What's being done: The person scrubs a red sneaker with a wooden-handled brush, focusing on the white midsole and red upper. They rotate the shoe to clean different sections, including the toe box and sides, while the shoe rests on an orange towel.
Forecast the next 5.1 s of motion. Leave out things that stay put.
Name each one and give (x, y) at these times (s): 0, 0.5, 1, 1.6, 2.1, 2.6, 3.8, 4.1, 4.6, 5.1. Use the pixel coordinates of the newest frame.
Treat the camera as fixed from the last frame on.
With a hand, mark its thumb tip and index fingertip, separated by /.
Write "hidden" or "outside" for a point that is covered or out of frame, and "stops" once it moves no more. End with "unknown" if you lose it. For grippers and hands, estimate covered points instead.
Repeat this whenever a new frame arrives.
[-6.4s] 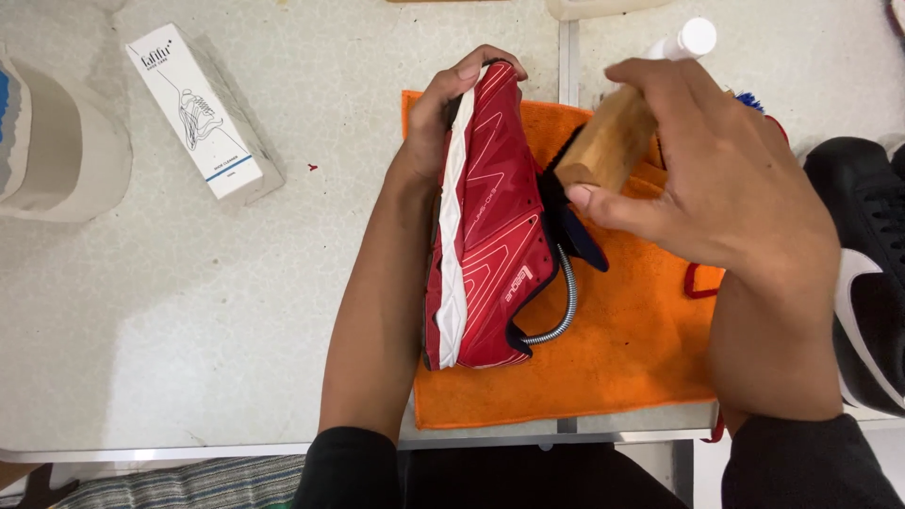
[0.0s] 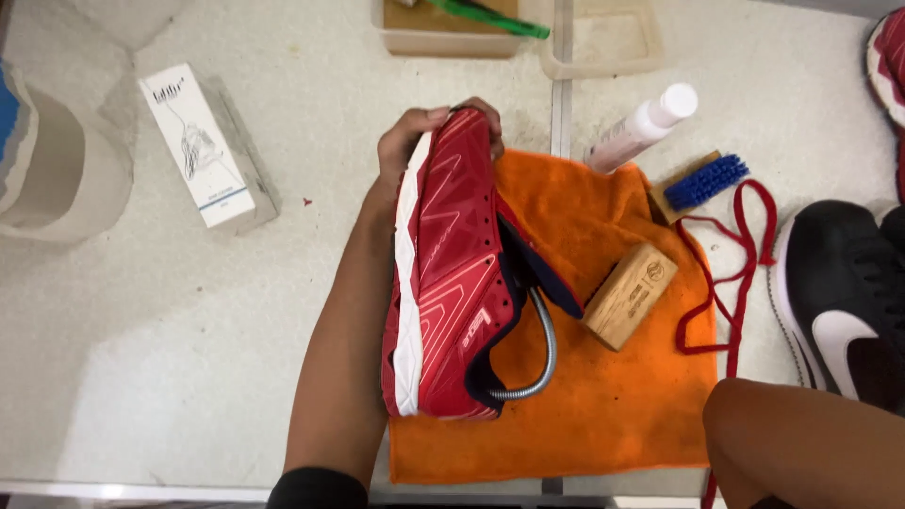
red sneaker with white midsole: (450, 266) (448, 284) (460, 286) (458, 292) (461, 284) (462, 289) (459, 274) (456, 282) (466, 284) (468, 285)
wooden brush with black bristles: (628, 296) (621, 321) (624, 223) (481, 185) (488, 151) (496, 132) (500, 115) (485, 153) (501, 118) (489, 182)
left hand: (452, 112)/(509, 123) (431, 127)/(490, 149) (460, 138)/(507, 149) (448, 96)/(520, 118) (450, 109)/(516, 127) (461, 111)/(505, 102) (456, 137)/(495, 154) (446, 129)/(488, 147) (460, 114)/(495, 128) (454, 109)/(488, 128)

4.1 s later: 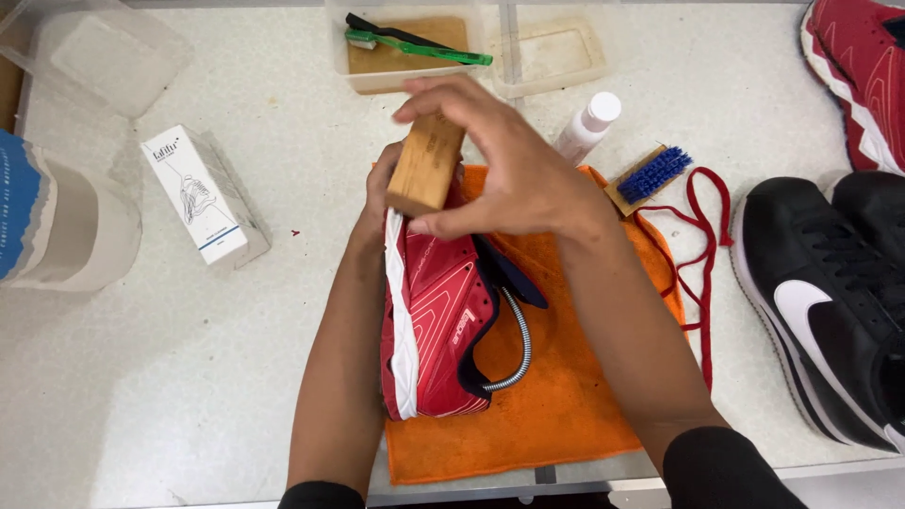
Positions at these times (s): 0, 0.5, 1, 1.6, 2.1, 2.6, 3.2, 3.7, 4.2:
wooden brush with black bristles: (426, 163) (437, 132) (430, 186) (444, 144) (436, 157) (440, 157) (435, 151) (433, 146) (446, 157)
left hand: (409, 146)/(448, 158) (414, 132)/(449, 141) (410, 128)/(445, 141) (414, 150)/(441, 158) (395, 192)/(415, 195) (398, 205)/(417, 206) (398, 201)/(415, 200) (416, 153)/(433, 151) (432, 147)/(450, 142)
right hand: (413, 224)/(401, 115) (413, 196)/(425, 99) (427, 246)/(408, 140) (427, 222)/(422, 107) (417, 206)/(414, 108) (426, 216)/(417, 115) (422, 213)/(413, 116) (416, 206)/(390, 137) (424, 229)/(406, 146)

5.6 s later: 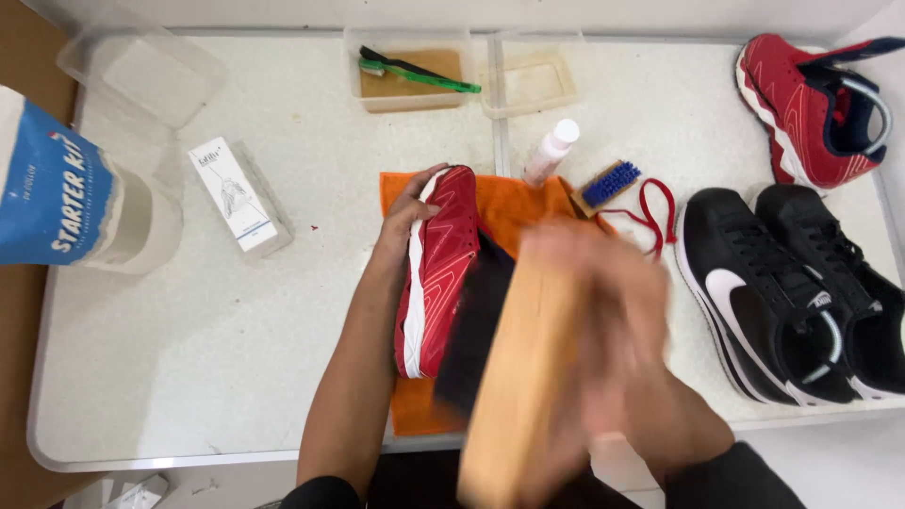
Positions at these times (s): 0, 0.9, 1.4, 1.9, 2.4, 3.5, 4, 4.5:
red sneaker with white midsole: (440, 269) (434, 279) (446, 272) (450, 273) (454, 275) (458, 277) (466, 273) (476, 266)
wooden brush with black bristles: (516, 368) (474, 242) (462, 184) (459, 157) (461, 188) (468, 179) (481, 179) (504, 191)
left hand: (431, 205)/(438, 162) (440, 214)/(459, 156) (434, 194)/(457, 157) (432, 194)/(452, 173) (436, 195)/(459, 164) (438, 197)/(458, 160) (454, 210)/(454, 169) (504, 368)/(453, 259)
right hand: (524, 366)/(569, 224) (473, 320)/(476, 183) (451, 219)/(448, 161) (443, 199)/(446, 140) (450, 234)/(445, 166) (452, 232)/(457, 162) (460, 220)/(470, 159) (486, 215)/(502, 165)

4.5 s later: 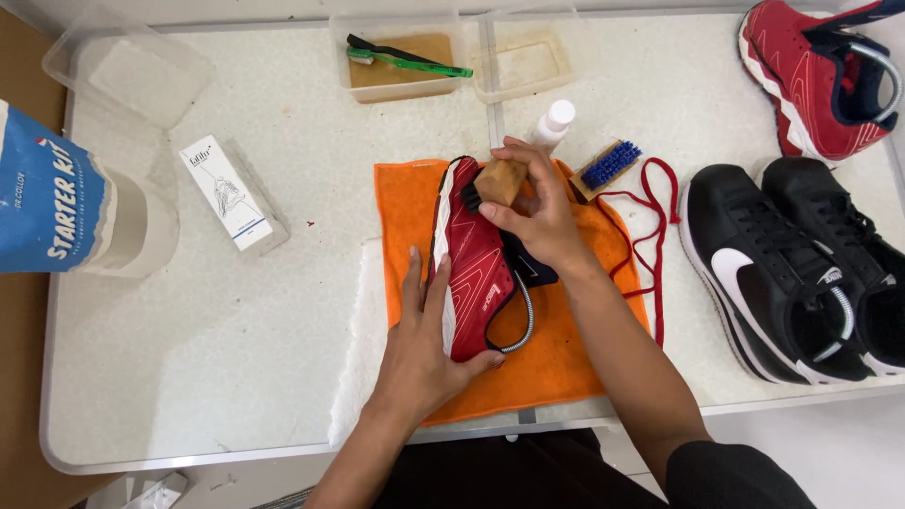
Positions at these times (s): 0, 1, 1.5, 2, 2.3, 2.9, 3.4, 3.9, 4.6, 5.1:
red sneaker with white midsole: (474, 259) (465, 265) (452, 255) (447, 254) (439, 251) (454, 249) stops
wooden brush with black bristles: (498, 181) (483, 189) (463, 168) (457, 161) (477, 165) (494, 190) (497, 194) (501, 201) (499, 203) (501, 187)
left hand: (504, 361)/(449, 252) (420, 220)/(414, 209) (438, 167)/(442, 133) (437, 162)/(445, 145) (438, 157)/(446, 144) (446, 154)/(442, 145) (449, 155)/(445, 140) stops
right hand: (481, 206)/(496, 154) (464, 219)/(476, 155) (459, 180)/(452, 128) (442, 187)/(446, 132) (470, 189)/(474, 135) (501, 210)/(488, 155) (506, 213)/(497, 161) (513, 223)/(502, 168) (507, 235)/(503, 164) (503, 211)/(508, 160)

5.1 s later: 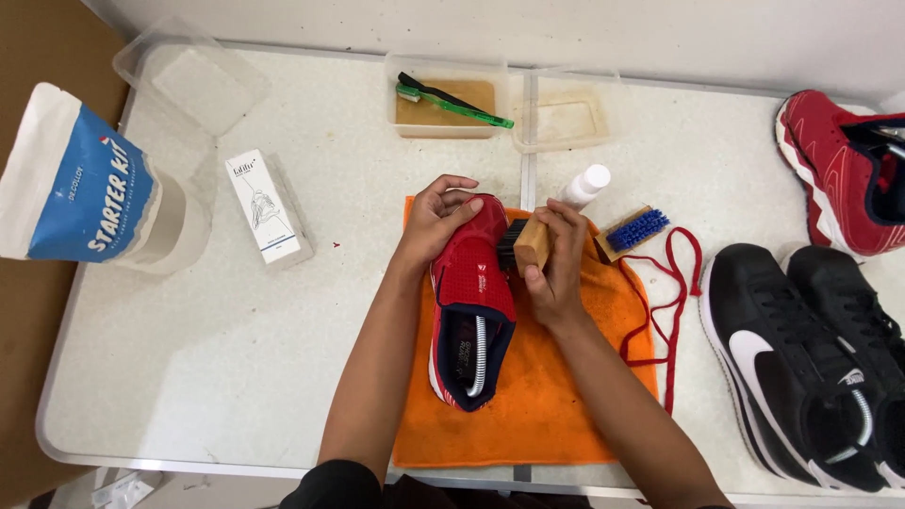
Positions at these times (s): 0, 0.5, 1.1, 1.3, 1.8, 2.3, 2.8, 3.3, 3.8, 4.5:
wooden brush with black bristles: (527, 243) (530, 242) (559, 241) (541, 240) (536, 248) stops
left hand: (482, 206)/(476, 184) (482, 209)/(476, 184) (495, 205)/(492, 188) (490, 206)/(489, 192) (487, 206)/(487, 193) (487, 207)/(487, 193) (489, 209)/(495, 193) stops
right hand: (527, 268)/(538, 217) (532, 262)/(538, 213) (576, 268)/(559, 214) (553, 266)/(549, 214) (544, 270)/(539, 217) (522, 275)/(538, 220) (517, 295)/(536, 226) (521, 287)/(544, 224) (514, 273)/(546, 220) (515, 272)/(543, 219)

